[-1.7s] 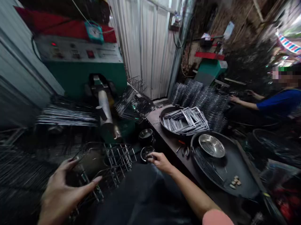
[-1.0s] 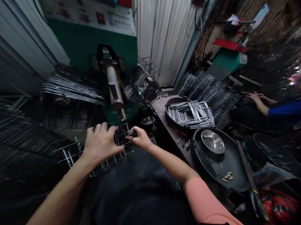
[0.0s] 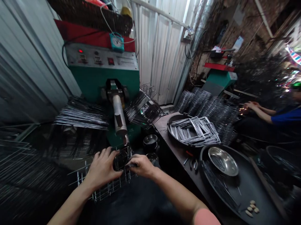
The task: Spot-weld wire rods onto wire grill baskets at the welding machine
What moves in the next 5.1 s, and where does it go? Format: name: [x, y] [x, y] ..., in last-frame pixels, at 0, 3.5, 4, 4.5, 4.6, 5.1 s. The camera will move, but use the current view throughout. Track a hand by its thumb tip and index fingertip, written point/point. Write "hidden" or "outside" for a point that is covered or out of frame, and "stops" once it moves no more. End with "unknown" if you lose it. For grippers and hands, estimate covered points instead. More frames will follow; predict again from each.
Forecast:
wire grill basket with ring holder: [106, 175] [114, 157] [120, 172] [129, 169] [128, 170] [130, 170]
bunch of short wire rods: hidden hidden [170, 184] [132, 170] [130, 170] [132, 174]
left hand: [119, 168]/[119, 153] [101, 161]/[94, 148] [105, 183]/[98, 163] [123, 176]/[117, 159] [122, 176]/[117, 159] [123, 174]/[119, 158]

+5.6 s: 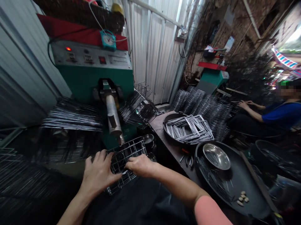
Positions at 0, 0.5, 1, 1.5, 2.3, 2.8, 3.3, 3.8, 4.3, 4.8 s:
wire grill basket with ring holder: [126, 162] [123, 161] [121, 156] [123, 151] [116, 148] [131, 167] [131, 169] [134, 162] [139, 158] [138, 157]
bunch of short wire rods: [126, 170] [124, 158] [123, 152] [156, 173] [169, 167] [152, 170] [125, 167] [127, 171] [130, 169] [127, 165]
left hand: [117, 169]/[113, 154] [115, 163]/[113, 149] [116, 154]/[111, 142] [116, 147]/[111, 139] [108, 158]/[91, 149] [120, 173]/[102, 158] [125, 176]/[108, 161] [128, 170]/[115, 157] [133, 168]/[121, 155] unknown
right hand: [130, 168]/[129, 170] [126, 161]/[125, 162] [125, 155]/[122, 151] [154, 173]/[154, 170] [169, 163]/[169, 163] [155, 177]/[150, 174] [123, 171]/[122, 171] [129, 173]/[122, 169] [132, 170]/[127, 167] [129, 166]/[124, 163]

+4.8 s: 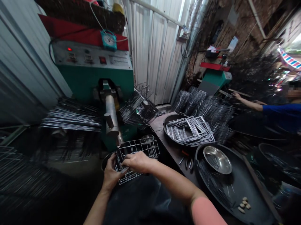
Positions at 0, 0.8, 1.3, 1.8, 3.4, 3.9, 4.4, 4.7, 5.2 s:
wire grill basket with ring holder: [137, 158] [135, 156] [135, 152] [134, 150] hidden hidden hidden [119, 176] [124, 174]
bunch of short wire rods: [124, 166] [120, 161] [119, 153] [147, 187] [190, 178] [210, 167] [210, 179] [213, 180] [130, 173]
right hand: [126, 168]/[122, 165] [124, 162]/[123, 162] [121, 156]/[119, 156] [147, 188]/[145, 186] [186, 176]/[185, 177] [210, 168]/[211, 167] [213, 182]/[212, 181] [216, 180]/[212, 176] [137, 175]/[132, 168]

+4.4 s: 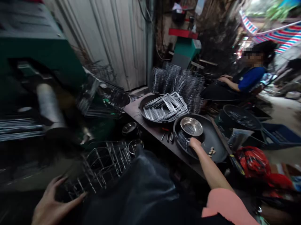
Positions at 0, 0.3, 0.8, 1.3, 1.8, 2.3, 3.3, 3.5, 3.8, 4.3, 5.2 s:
wire grill basket with ring holder: hidden [95, 170] [99, 167] [99, 167] [100, 167] [99, 168] [103, 169] [106, 168] [108, 167] [106, 169] [96, 167]
bunch of short wire rods: [188, 142] [190, 142] [106, 163] [99, 169] [98, 171] [102, 172] [107, 171] [108, 170] [109, 174] [115, 171] [97, 171]
right hand: [190, 144]/[190, 143] [191, 142]/[189, 140] [115, 162]/[107, 158] [101, 168]/[99, 166] [101, 169]/[100, 167] [106, 174]/[102, 172] [107, 175]/[108, 175] [109, 174]/[110, 175] [110, 178]/[110, 177] [117, 177]/[113, 174] [104, 171]/[102, 173]

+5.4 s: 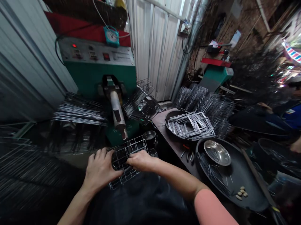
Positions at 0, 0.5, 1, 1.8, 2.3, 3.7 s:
wire grill basket with ring holder: [128, 160] [128, 153] [127, 154] [124, 144] [122, 144] [129, 154]
bunch of short wire rods: [128, 161] [126, 155] [126, 151] [148, 175] [148, 179] [152, 183]
left hand: [119, 167]/[114, 152] [118, 158]/[113, 145] [118, 154]/[116, 143] [116, 144]/[111, 134] [117, 142]/[107, 133] [120, 158]/[115, 143]
right hand: [131, 166]/[129, 165] [130, 157]/[128, 158] [130, 153]/[128, 154] [148, 177]/[144, 175] [149, 180]/[146, 177] [151, 183]/[149, 183]

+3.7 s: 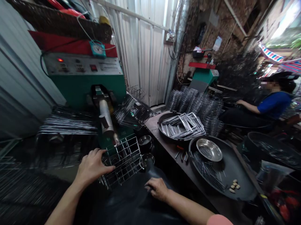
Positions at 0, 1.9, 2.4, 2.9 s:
wire grill basket with ring holder: [121, 161] [109, 169] [92, 180] [117, 177]
left hand: [112, 165]/[106, 151] outside unknown
right hand: [147, 188]/[144, 187] [120, 150]/[124, 150] [107, 168]/[113, 169] [128, 165]/[132, 166]

